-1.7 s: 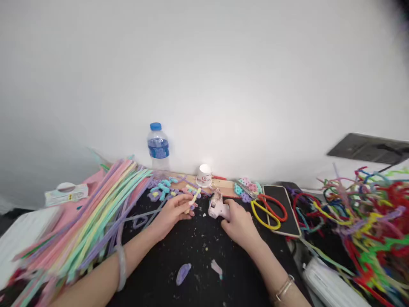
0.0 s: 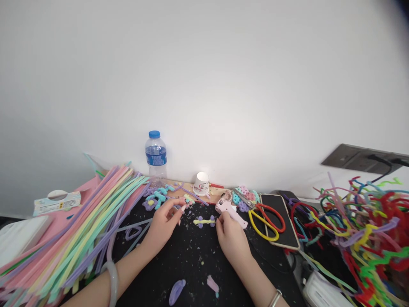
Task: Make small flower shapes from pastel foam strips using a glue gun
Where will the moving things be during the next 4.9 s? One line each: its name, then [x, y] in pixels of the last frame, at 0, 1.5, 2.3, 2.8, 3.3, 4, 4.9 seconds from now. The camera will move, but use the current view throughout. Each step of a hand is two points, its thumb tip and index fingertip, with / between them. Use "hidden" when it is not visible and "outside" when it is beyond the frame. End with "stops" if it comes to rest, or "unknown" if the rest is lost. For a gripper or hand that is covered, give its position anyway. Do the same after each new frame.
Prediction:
left hand: [184, 208]/[186, 205] [179, 202]/[179, 207] [193, 222]/[187, 233] [194, 223]/[186, 237] [191, 217]/[190, 224] [185, 210]/[180, 220] [189, 190]/[184, 198]
right hand: [220, 220]/[219, 225] [211, 228]/[212, 241] [210, 228]/[215, 242] [209, 227]/[216, 240] [208, 232]/[214, 244] stops

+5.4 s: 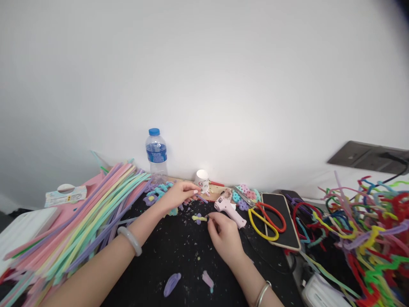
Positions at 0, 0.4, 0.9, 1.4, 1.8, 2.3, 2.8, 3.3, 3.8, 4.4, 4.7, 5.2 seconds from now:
purple fuzzy strip: [188, 190] [188, 190] [188, 190] [188, 190] [188, 190] [202, 198] [194, 177] [194, 218] [188, 223] [194, 233] [197, 230] [197, 232]
left hand: [198, 192]/[203, 191] [209, 216]/[219, 214] [209, 218]/[220, 216] [206, 215]/[217, 210] [194, 193]/[191, 199] [197, 193]/[201, 198] [190, 174]/[192, 170] [195, 203]/[194, 212] [193, 214]/[189, 225] [193, 235]/[180, 243] [193, 235]/[182, 246] [193, 245]/[186, 255]
right hand: [212, 220]/[207, 224] [216, 215]/[211, 213] [215, 216]/[211, 216] [213, 218]/[210, 218] [212, 218]/[213, 228] [211, 219]/[216, 231] [212, 219]/[209, 218] [209, 219]/[207, 222] [206, 233]/[205, 245] [204, 236]/[207, 236] [199, 240]/[203, 241] [197, 238]/[204, 240]

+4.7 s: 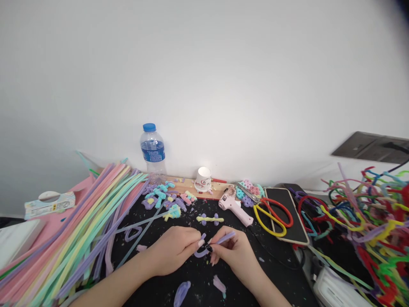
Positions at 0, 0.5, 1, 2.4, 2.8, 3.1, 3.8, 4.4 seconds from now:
purple fuzzy strip: [213, 244] [213, 245] [211, 245] [215, 242] [213, 233] [206, 232] [204, 235] [209, 231]
left hand: [201, 240]/[190, 252] [201, 250]/[195, 261] [204, 252]/[198, 264] [204, 252]/[193, 258] [203, 245]/[189, 252] [200, 243]/[187, 245] [196, 244]/[194, 243] [197, 236]/[200, 234]
right hand: [208, 245]/[212, 245] [206, 244]/[213, 244] [207, 243]/[210, 246] [212, 236]/[216, 242] [219, 226]/[221, 229] [219, 229]/[218, 234] [217, 228]/[218, 232] [222, 223]/[225, 231]

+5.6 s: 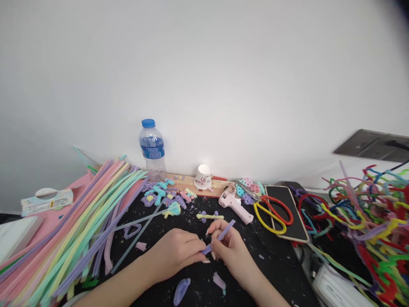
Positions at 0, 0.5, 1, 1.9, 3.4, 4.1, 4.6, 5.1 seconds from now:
purple fuzzy strip: [218, 239] [220, 241] [219, 239] [218, 239] [214, 231] [210, 227] [205, 227] [206, 225]
left hand: [206, 258]/[200, 256] [205, 252]/[201, 253] [209, 264]/[202, 266] [207, 259]/[200, 264] [201, 225]/[200, 225] [196, 220]/[199, 227] [195, 217]/[197, 223] [191, 220]/[197, 221]
right hand: [208, 239]/[211, 233] [207, 245]/[210, 244] [212, 246]/[211, 252] [213, 241]/[217, 245] [213, 233]/[210, 239] [218, 230]/[215, 236] [216, 234]/[211, 243] [220, 231]/[213, 233]

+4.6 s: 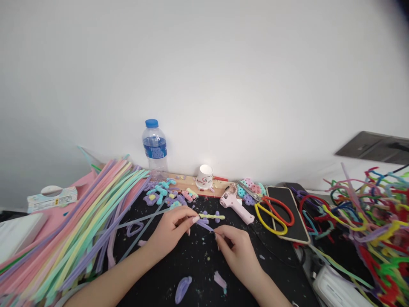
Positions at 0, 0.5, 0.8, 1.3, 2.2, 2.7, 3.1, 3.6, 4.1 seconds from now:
purple fuzzy strip: [206, 226] [207, 225] [207, 226] [208, 227] [209, 222] [209, 222] [214, 224] stops
left hand: [197, 217]/[199, 222] [193, 219]/[199, 220] [195, 223]/[199, 223] [196, 222]/[198, 228] [195, 214]/[197, 218] [195, 217]/[195, 223] [193, 217]/[194, 224] [194, 220]/[194, 230] [193, 221]/[194, 230]
right hand: [217, 234]/[212, 242] [221, 231]/[214, 233] [221, 232]/[214, 233] [221, 232]/[214, 236] [225, 227]/[217, 229] [226, 226]/[218, 228] [238, 218]/[233, 212] [239, 217]/[234, 211] [308, 232]/[306, 235]

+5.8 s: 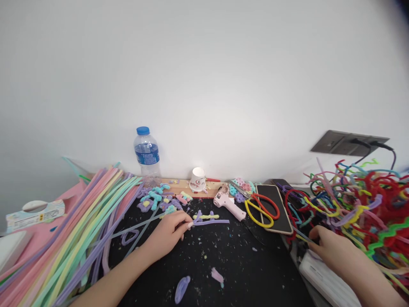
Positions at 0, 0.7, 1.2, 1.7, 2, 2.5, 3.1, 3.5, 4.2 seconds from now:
purple fuzzy strip: [210, 222] [210, 221] [197, 198] [192, 193] [191, 192] [193, 192] [203, 201] [209, 212] [208, 207]
translucent glue stick: [304, 238] [281, 231] [257, 224] [218, 228] [202, 236] [198, 236] [193, 237] [193, 239] [168, 244]
left hand: [189, 222]/[191, 230] [190, 222]/[191, 230] [183, 207]/[184, 212] [178, 203]/[180, 207] [178, 202]/[180, 205] [178, 203]/[180, 205] [188, 210]/[188, 217] [191, 219]/[189, 226] [190, 218]/[189, 223]

